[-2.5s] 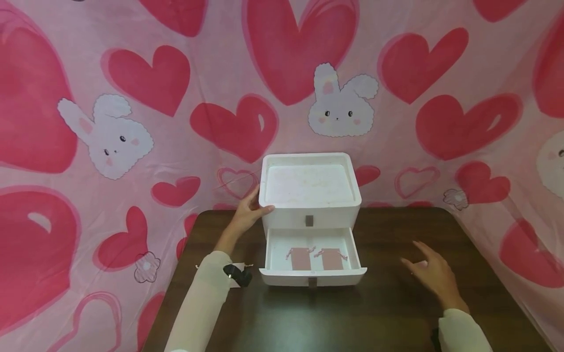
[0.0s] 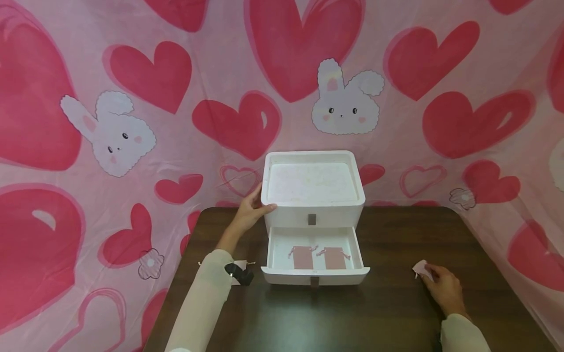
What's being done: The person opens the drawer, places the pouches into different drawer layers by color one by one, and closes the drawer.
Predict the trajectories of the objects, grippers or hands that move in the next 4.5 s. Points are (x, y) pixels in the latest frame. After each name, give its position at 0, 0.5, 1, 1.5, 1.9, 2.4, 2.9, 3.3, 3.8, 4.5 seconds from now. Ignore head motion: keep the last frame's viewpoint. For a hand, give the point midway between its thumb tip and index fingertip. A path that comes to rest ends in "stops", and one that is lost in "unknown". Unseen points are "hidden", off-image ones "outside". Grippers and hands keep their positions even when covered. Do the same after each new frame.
pink drawstring pouch: (423, 269) (421, 271) (419, 271) (415, 253) (409, 241) (395, 232) (366, 228) (339, 230) (300, 236) (281, 238)
right hand: (429, 274) (427, 277) (426, 277) (421, 259) (415, 247) (400, 238) (371, 234) (339, 237) (300, 243) (280, 243)

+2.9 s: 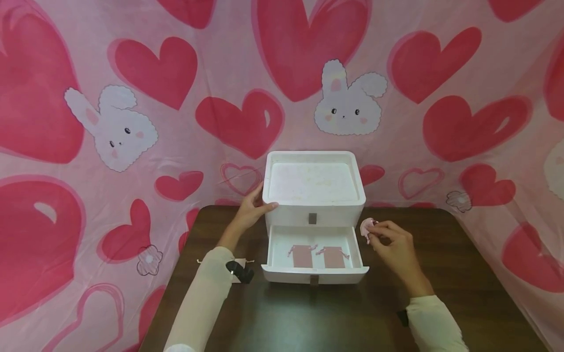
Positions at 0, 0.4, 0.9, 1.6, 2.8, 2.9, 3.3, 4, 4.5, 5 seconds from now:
pink drawstring pouch: (368, 228) (340, 229) (299, 234) (279, 236) (290, 254) stops
right hand: (372, 233) (340, 236) (301, 242) (281, 241) (302, 248) (305, 250) (315, 267) (324, 284) (317, 292) (309, 286)

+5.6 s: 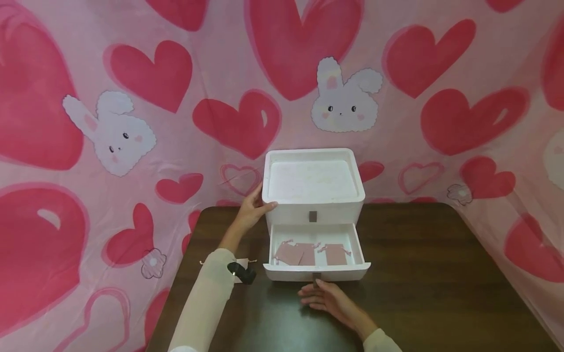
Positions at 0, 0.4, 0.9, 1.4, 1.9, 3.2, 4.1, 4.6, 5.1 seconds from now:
white drawer with brown tab: (317, 273) (315, 271) (315, 263) (315, 254) (313, 242) (313, 229) stops
right hand: (309, 288) (305, 288) (307, 278) (307, 267) (306, 254) (305, 238) (320, 246) (338, 232) (360, 204)

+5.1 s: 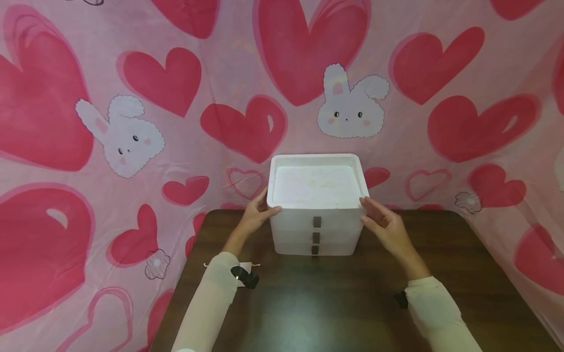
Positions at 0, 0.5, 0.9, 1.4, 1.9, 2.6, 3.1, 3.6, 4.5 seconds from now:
left hand: (274, 196) (274, 196) (274, 197) (274, 197) (275, 197) (259, 209) (267, 233) (294, 250) (315, 254)
right hand: (365, 209) (370, 195) (364, 194) stops

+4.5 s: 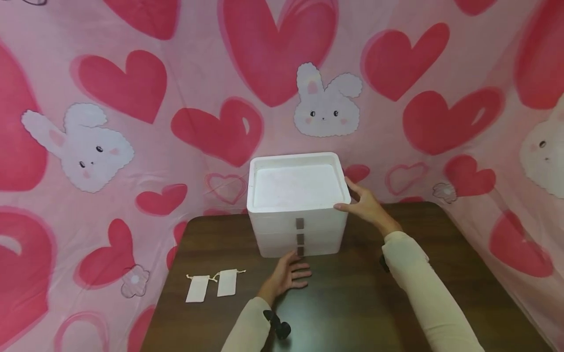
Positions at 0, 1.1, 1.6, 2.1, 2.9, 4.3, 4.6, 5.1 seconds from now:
white drawer with brown tab: (300, 250) (300, 250) (300, 252) (301, 259) (303, 282) (305, 292) stops
left hand: (299, 256) (309, 254) (310, 256) (311, 265) (314, 292) (314, 311) (310, 315) (290, 289)

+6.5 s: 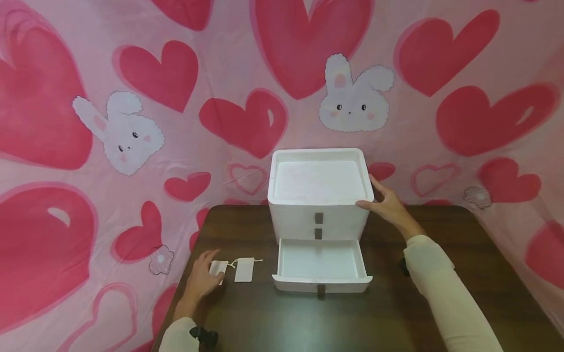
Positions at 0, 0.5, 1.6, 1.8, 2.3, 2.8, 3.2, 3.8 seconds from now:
cream drawstring pouch: (218, 270) (218, 271) (217, 271) (221, 265) (227, 258) (235, 253) (245, 247) (273, 244)
left hand: (219, 264) (219, 273) (217, 272) (220, 266) (228, 256) (238, 251) (246, 247) (275, 243)

